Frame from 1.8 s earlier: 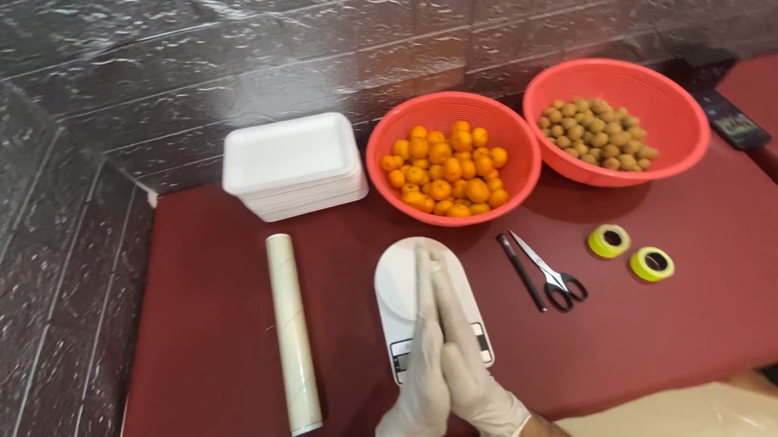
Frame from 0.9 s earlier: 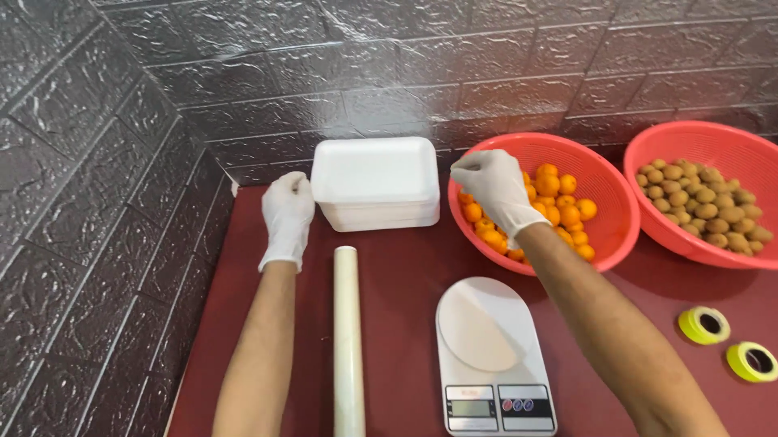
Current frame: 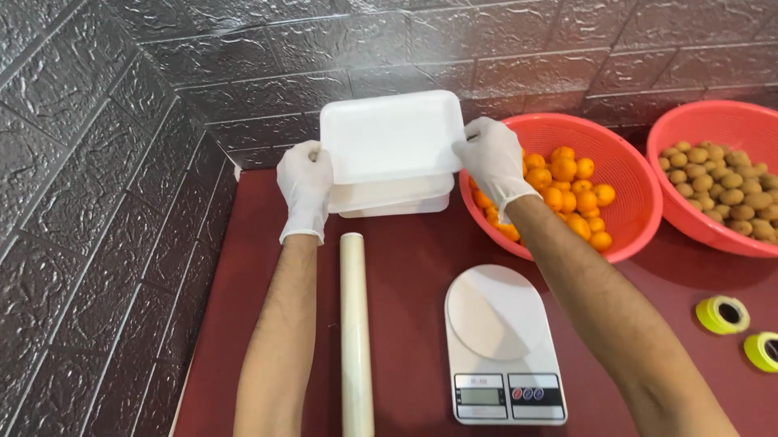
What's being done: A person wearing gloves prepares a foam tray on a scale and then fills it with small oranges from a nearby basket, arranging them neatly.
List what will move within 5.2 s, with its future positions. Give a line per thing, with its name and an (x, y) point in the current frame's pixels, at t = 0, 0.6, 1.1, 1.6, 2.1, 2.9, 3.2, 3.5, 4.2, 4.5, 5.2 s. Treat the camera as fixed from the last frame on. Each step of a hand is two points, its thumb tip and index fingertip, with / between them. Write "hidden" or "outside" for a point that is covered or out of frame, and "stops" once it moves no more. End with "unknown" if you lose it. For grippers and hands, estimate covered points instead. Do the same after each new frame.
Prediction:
white foam tray: (393, 137) (383, 154) stops
white digital kitchen scale: (503, 345) (503, 345) (503, 345) (503, 345) (503, 345) (493, 344) (486, 350) (485, 355) (497, 379) (502, 387) (502, 387)
left hand: (321, 156)/(321, 147) (339, 165)/(318, 158) (341, 162)/(320, 156) (338, 172)/(320, 163) (340, 182)/(317, 166) (459, 323)/(438, 291) (444, 333)/(430, 298) (444, 343)/(425, 307) (445, 358)/(434, 321) (425, 332)/(414, 299) (327, 182)/(326, 172)
right hand: (456, 146)/(462, 135) (438, 168)/(448, 149) (445, 160)/(450, 152) (442, 167)/(451, 149) (477, 176)/(475, 160) (526, 338)/(535, 311) (523, 350)/(520, 317) (520, 359)/(525, 323) (529, 371)/(527, 337) (540, 352)/(539, 317) (446, 173)/(450, 163)

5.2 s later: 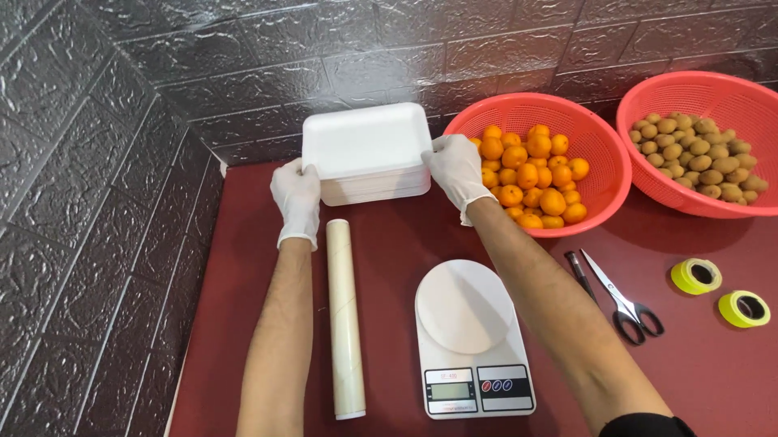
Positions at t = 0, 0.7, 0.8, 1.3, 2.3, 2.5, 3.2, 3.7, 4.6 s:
white foam tray: (367, 140) (380, 144) (394, 167) (449, 279) (446, 278) (447, 281) (452, 293) (463, 303) (461, 306)
left hand: (309, 172)/(307, 163) (316, 195)/(303, 165) (326, 220)/(316, 183) (369, 319)/(364, 277) (362, 321)/(369, 278) (363, 321)/(369, 280) (374, 325)/(365, 293) (396, 330)/(381, 305) (385, 321)/(373, 297)
right hand: (424, 156)/(428, 146) (455, 169)/(452, 149) (471, 191)/(466, 170) (535, 324)/(529, 273) (490, 387)/(511, 327) (510, 365)/(526, 318) (536, 316)/(529, 291) (533, 322)/(535, 297) (542, 322)/(542, 296)

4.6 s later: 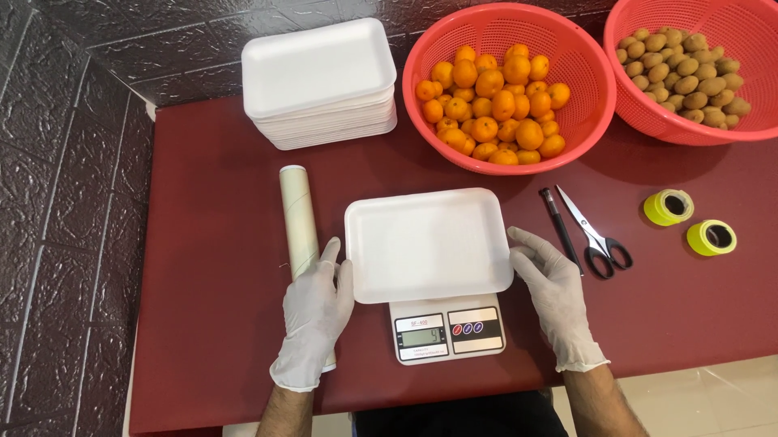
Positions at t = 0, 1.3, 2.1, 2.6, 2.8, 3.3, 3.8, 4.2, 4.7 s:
left hand: (347, 266)/(334, 242) (329, 262)/(332, 237) (337, 277)/(341, 250) (343, 280)/(349, 252) (346, 280)/(348, 253) (342, 279)/(344, 249) (351, 278)/(349, 248) (354, 285)/(352, 256) (343, 286)/(340, 257)
right hand: (510, 256)/(511, 229) (504, 310)/(545, 245) (478, 325)/(544, 252) (477, 326)/(540, 257) (477, 327)/(540, 257) (514, 294)/(551, 239) (513, 263)/(509, 233) (516, 273)/(506, 244) (537, 259)/(531, 237)

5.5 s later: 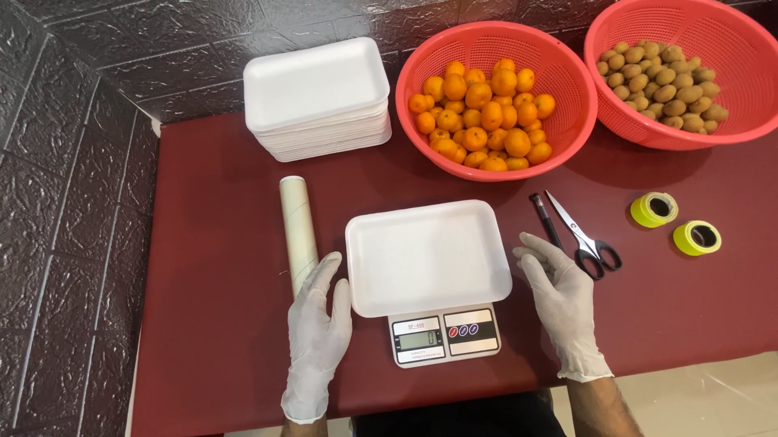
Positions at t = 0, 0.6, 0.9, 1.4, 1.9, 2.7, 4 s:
small orange: (491, 115) (491, 115) (491, 115) (489, 112) (490, 101) (463, 169) (419, 232)
left hand: (340, 284)/(339, 258) (391, 227)/(391, 203) (453, 157)/(455, 142) (477, 114)/(481, 101) (483, 102)/(486, 85) (460, 191)/(466, 149) (411, 251)/(411, 218)
right hand: (528, 259)/(523, 237) (541, 225)/(545, 196) (528, 150)/(532, 124) (486, 133)/(492, 108) (488, 125)/(496, 81) (462, 197)/(462, 150) (429, 257)/(421, 219)

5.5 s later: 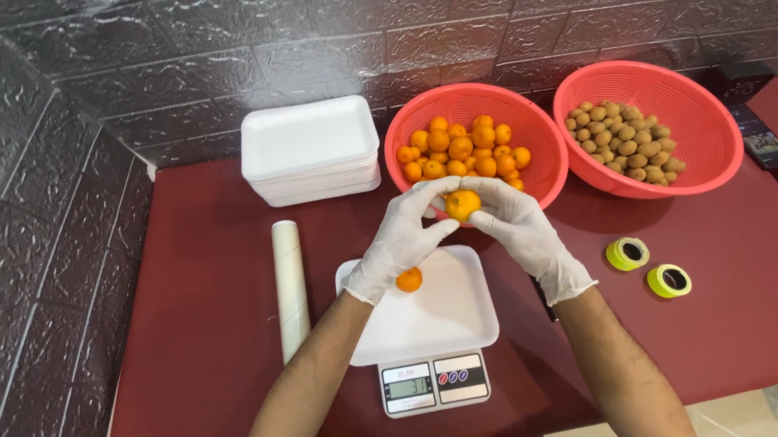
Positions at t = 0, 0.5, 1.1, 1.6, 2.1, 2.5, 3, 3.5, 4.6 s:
small orange: (410, 279) (410, 279) (402, 280) (401, 276) (396, 282) stops
small yellowish orange: (462, 205) (436, 261) (426, 276) (425, 274) (423, 276) (423, 279) stops
left hand: (457, 225)/(460, 179) (417, 280)/(427, 243) (409, 295)/(404, 269) (407, 287)/(404, 261) (403, 297)/(404, 264) (402, 301)/(406, 265) (398, 304)/(403, 271) (404, 303)/(403, 268) (434, 198)/(440, 170)
right hand: (465, 214)/(459, 178) (435, 281)/(430, 241) (432, 292)/(421, 262) (438, 292)/(423, 263) (429, 295)/(420, 265) (426, 299)/(420, 266) (428, 302)/(420, 269) (432, 297)/(430, 264) (441, 216)/(436, 167)

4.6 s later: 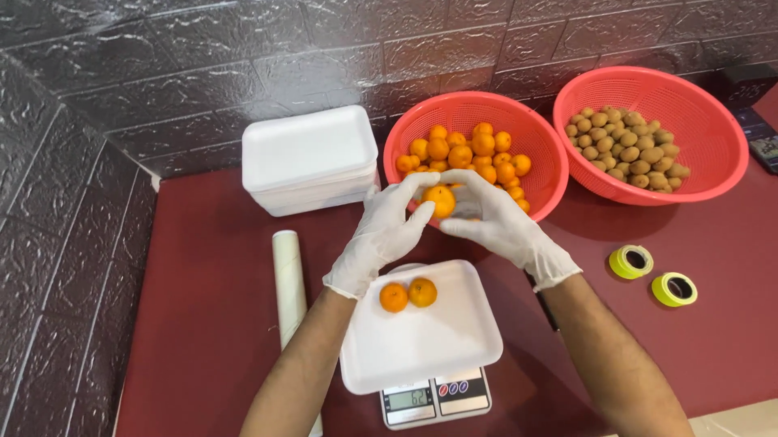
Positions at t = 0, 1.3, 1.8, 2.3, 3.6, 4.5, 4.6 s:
small orange: (439, 202) (409, 338) (408, 348) stops
small orange: hidden hidden hidden hidden (457, 191) (453, 272) (448, 294)
left hand: (432, 207)/(437, 179) (405, 355)/(406, 317) (406, 364)/(404, 326) (397, 367)/(402, 330) (447, 200)/(445, 182) (440, 278)/(448, 257) (434, 305)/(437, 287)
right hand: (438, 225)/(433, 176) (407, 365)/(406, 324) (413, 374)/(409, 337) (407, 373)/(407, 343) (461, 202)/(457, 185) (450, 296)/(451, 251) (449, 317)/(444, 271)

